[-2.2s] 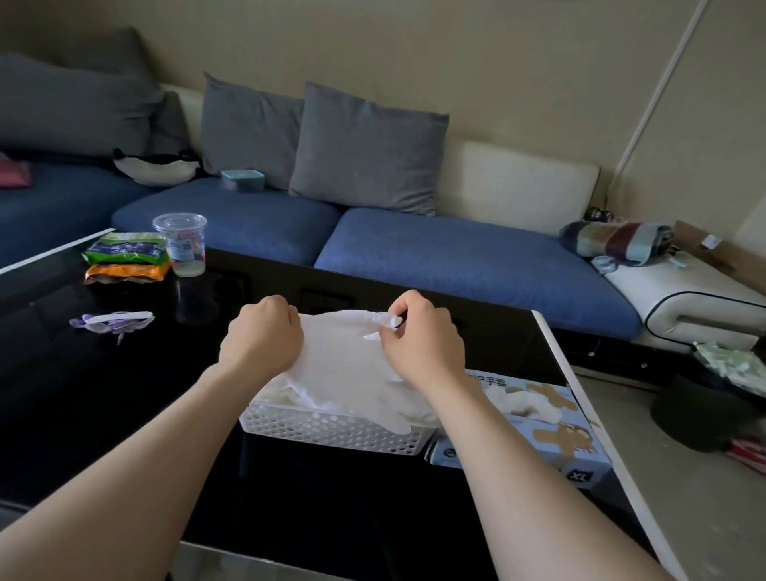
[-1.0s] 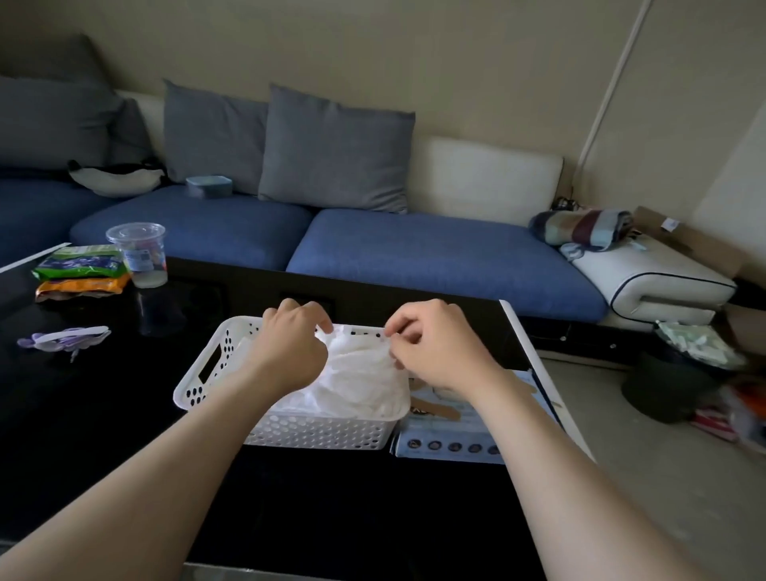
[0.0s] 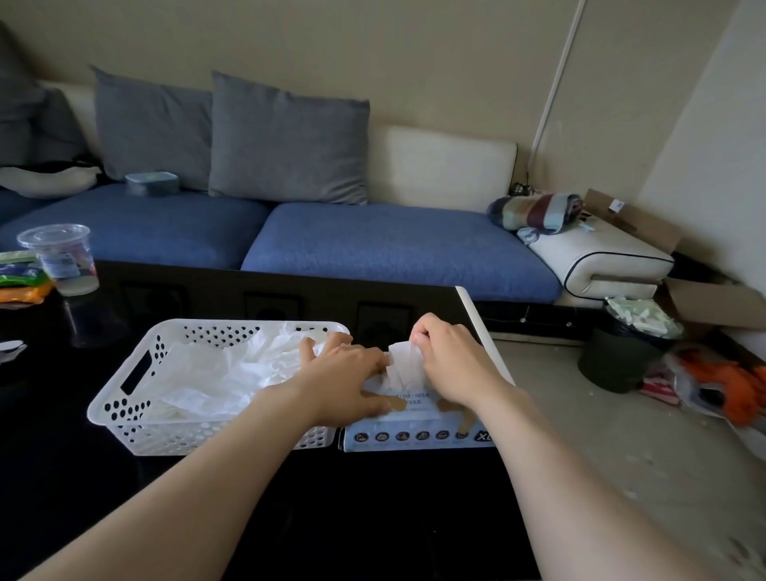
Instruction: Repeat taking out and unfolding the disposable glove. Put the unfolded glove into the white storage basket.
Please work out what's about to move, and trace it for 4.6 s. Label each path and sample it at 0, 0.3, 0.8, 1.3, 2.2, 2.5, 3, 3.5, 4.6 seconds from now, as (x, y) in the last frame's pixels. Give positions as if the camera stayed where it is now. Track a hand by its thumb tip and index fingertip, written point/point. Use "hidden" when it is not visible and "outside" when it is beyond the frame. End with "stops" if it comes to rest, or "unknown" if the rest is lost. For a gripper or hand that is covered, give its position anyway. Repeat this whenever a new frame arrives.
white disposable glove: (403, 367) (416, 350) (402, 331) (338, 349) (260, 347) (227, 366) (248, 377) (270, 369) hidden
left hand: (395, 401)/(388, 363) (389, 405)/(387, 365) (398, 316)/(393, 328) (316, 316)/(320, 311) (225, 296)/(227, 315) (188, 312)/(181, 334) (244, 348)/(250, 331) (269, 391)/(273, 353) (381, 433)/(389, 385)
right hand: (425, 334)/(416, 346) (440, 296)/(437, 325) (431, 258)/(418, 282) (371, 306)/(374, 281) (289, 320)/(297, 322) (290, 325)/(292, 335) (303, 339)/(305, 332) (282, 355)/(290, 340) (405, 356)/(410, 375)

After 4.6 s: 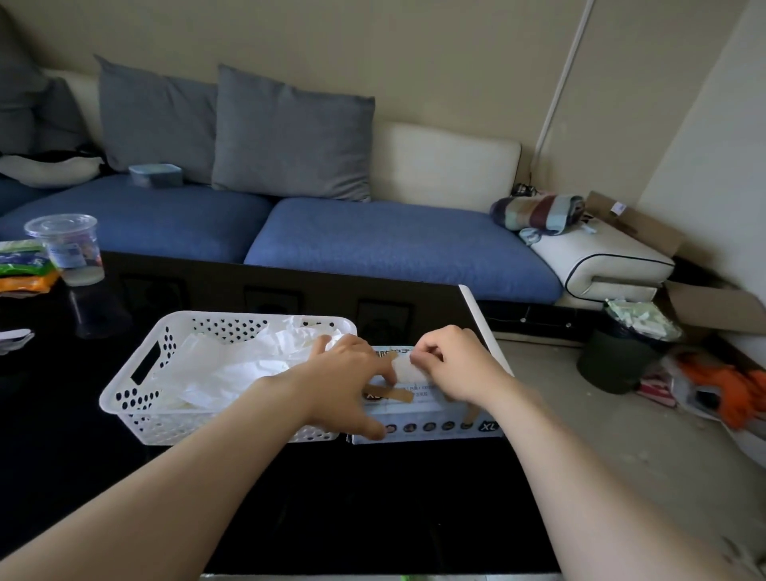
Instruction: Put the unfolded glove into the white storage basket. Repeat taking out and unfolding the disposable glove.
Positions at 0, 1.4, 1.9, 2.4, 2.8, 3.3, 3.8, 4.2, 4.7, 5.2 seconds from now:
white disposable glove: (407, 368) (403, 353) (389, 337) (370, 354) (364, 352) (300, 348) (254, 354) (259, 372) (280, 373) (256, 357)
left hand: (388, 427)/(395, 380) (372, 291)/(370, 299) (372, 312)/(369, 317) (350, 297)/(355, 286) (332, 276)/(338, 280) (245, 274)/(270, 280) (189, 323)/(202, 309) (220, 327)/(252, 305) (266, 330)/(250, 346) (394, 384)/(382, 354)
right hand: (412, 352)/(416, 371) (427, 298)/(440, 322) (405, 293)/(415, 308) (393, 335)/(380, 332) (379, 334)/(390, 335) (322, 327)/(318, 314) (297, 307)/(307, 293) (288, 322)/(280, 304) (322, 335)/(297, 322) (413, 373)/(418, 359)

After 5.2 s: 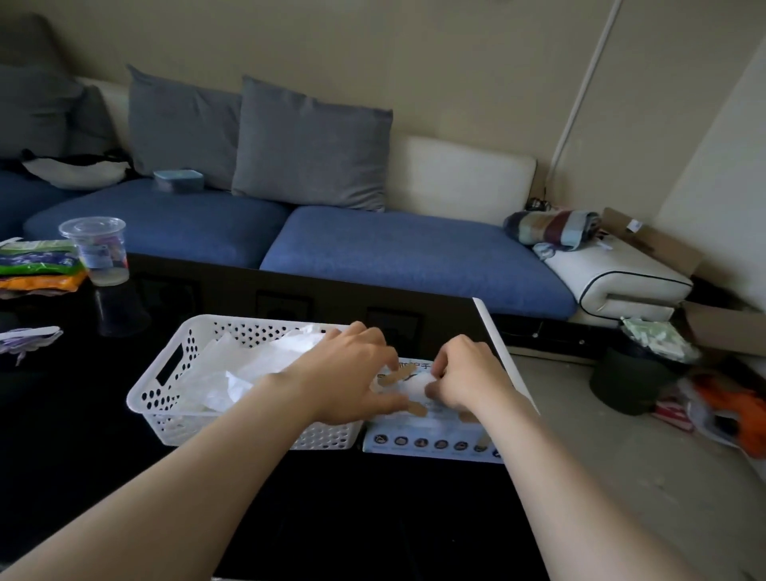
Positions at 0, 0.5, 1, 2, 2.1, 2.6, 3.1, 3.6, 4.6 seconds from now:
white disposable glove: (418, 386) (430, 381) (431, 372) (444, 326) (433, 326) (392, 355) (377, 358) (344, 349) (266, 379)
left hand: (413, 396)/(400, 366) (394, 428)/(407, 388) (389, 422)/(404, 394) (434, 353)/(424, 338) (433, 317)/(422, 316) (371, 301)/(382, 306) (354, 306)/(350, 322) (291, 290)/(297, 297) (225, 343)/(271, 325)
right hand: (430, 385)/(435, 372) (461, 370)/(454, 378) (445, 331)/(443, 349) (487, 268)/(477, 290) (471, 267)/(462, 289) (394, 311)/(402, 320) (394, 317)/(403, 319) (369, 336)/(364, 334) (280, 372)/(294, 331)

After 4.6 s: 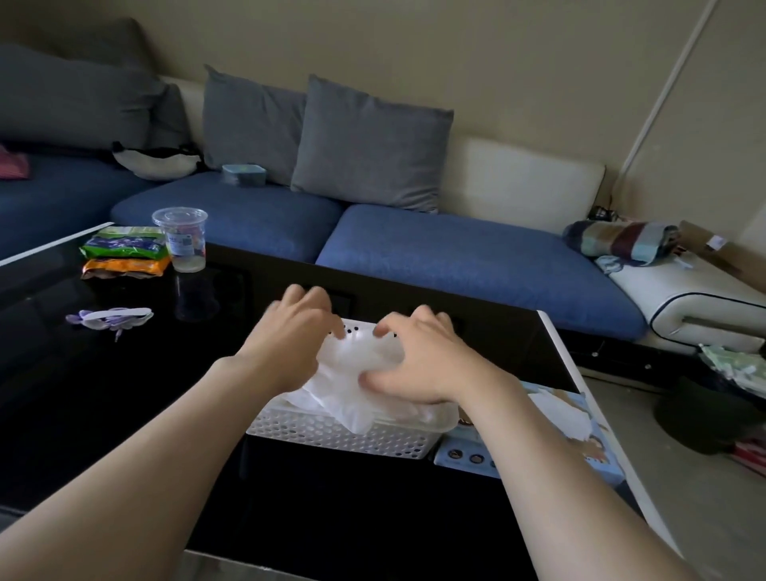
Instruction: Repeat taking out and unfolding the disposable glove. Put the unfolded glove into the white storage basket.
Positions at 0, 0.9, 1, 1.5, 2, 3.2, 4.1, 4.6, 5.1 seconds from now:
white disposable glove: (347, 380) (383, 380) (399, 379) hidden hidden hidden hidden hidden hidden
white disposable glove: (560, 414) (560, 414) (554, 413) (528, 405) (549, 390) (506, 361) (499, 355) (503, 357) (513, 372)
left hand: (305, 339)/(348, 325) (352, 350)/(345, 357) (354, 333)/(348, 341) (484, 410)/(486, 389) (479, 436)/(497, 399) (470, 322)/(480, 338) (439, 281)/(453, 283) (452, 292)/(454, 312) (457, 276)/(466, 301)
right hand: (364, 375)/(374, 333) (408, 352)/(403, 383) (442, 340)/(423, 339) (512, 382)/(516, 396) (542, 342)/(532, 370) (508, 330)/(519, 329) (500, 314)/(493, 342) (508, 326)/(508, 320) (525, 330)/(505, 328)

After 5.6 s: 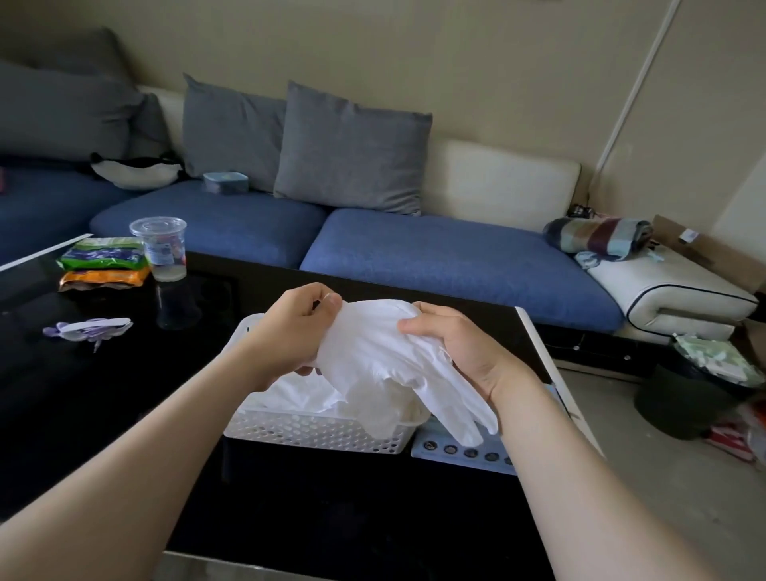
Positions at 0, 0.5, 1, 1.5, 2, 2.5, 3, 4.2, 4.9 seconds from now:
white disposable glove: (383, 359) (324, 367) (349, 377) (380, 383) hidden hidden hidden hidden hidden
white disposable glove: (508, 395) (508, 395) (508, 395) (493, 391) (481, 387) (508, 390) (517, 382) (507, 364) (420, 364)
left hand: (335, 292)/(342, 317) (269, 316)/(259, 320) (336, 376)/(337, 350) (365, 341)/(367, 343) (452, 393)/(453, 379) (459, 428)/(460, 400) (453, 422)/(469, 386) (428, 293)/(443, 311) (355, 278)/(362, 304)
right hand: (399, 327)/(392, 333) (372, 336)/(372, 322) (386, 367)/(363, 350) (451, 366)/(435, 348) (487, 388)/(478, 391) (469, 375)/(479, 382) (497, 344)/(504, 375) (479, 318)/(500, 336) (426, 342)/(431, 334)

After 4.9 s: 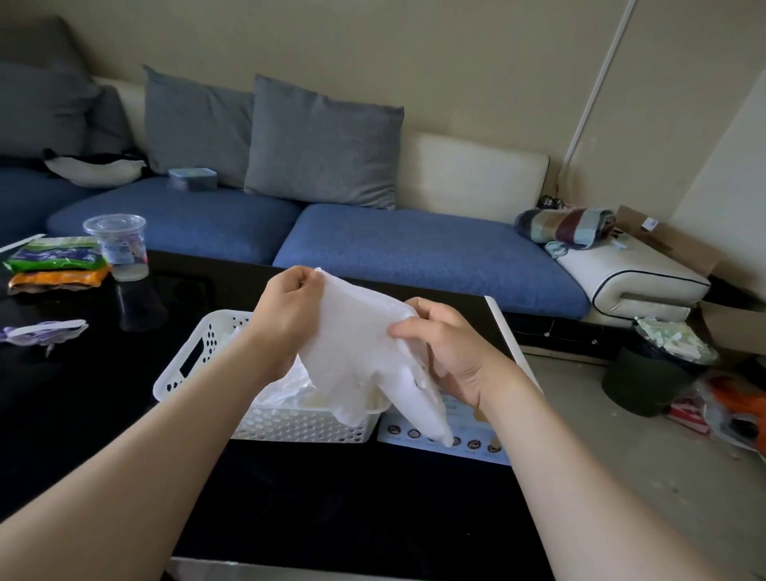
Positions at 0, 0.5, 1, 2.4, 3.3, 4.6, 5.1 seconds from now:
white disposable glove: (359, 347) (294, 353) (301, 375) hidden hidden hidden hidden
white disposable glove: hidden (479, 386) (479, 386) (436, 380) (468, 327) (360, 350) (322, 332)
left hand: (315, 270)/(323, 296) (227, 304)/(221, 316) (301, 360)/(306, 340) (420, 387)/(421, 370) (445, 387)/(427, 371) (342, 278)/(349, 293) (266, 288)/(276, 306)
right hand: (385, 330)/(391, 323) (349, 311)/(353, 297) (308, 348)/(320, 319) (436, 379)/(443, 373) (510, 285)/(502, 311) (384, 333)/(395, 336) (351, 311)/(350, 305)

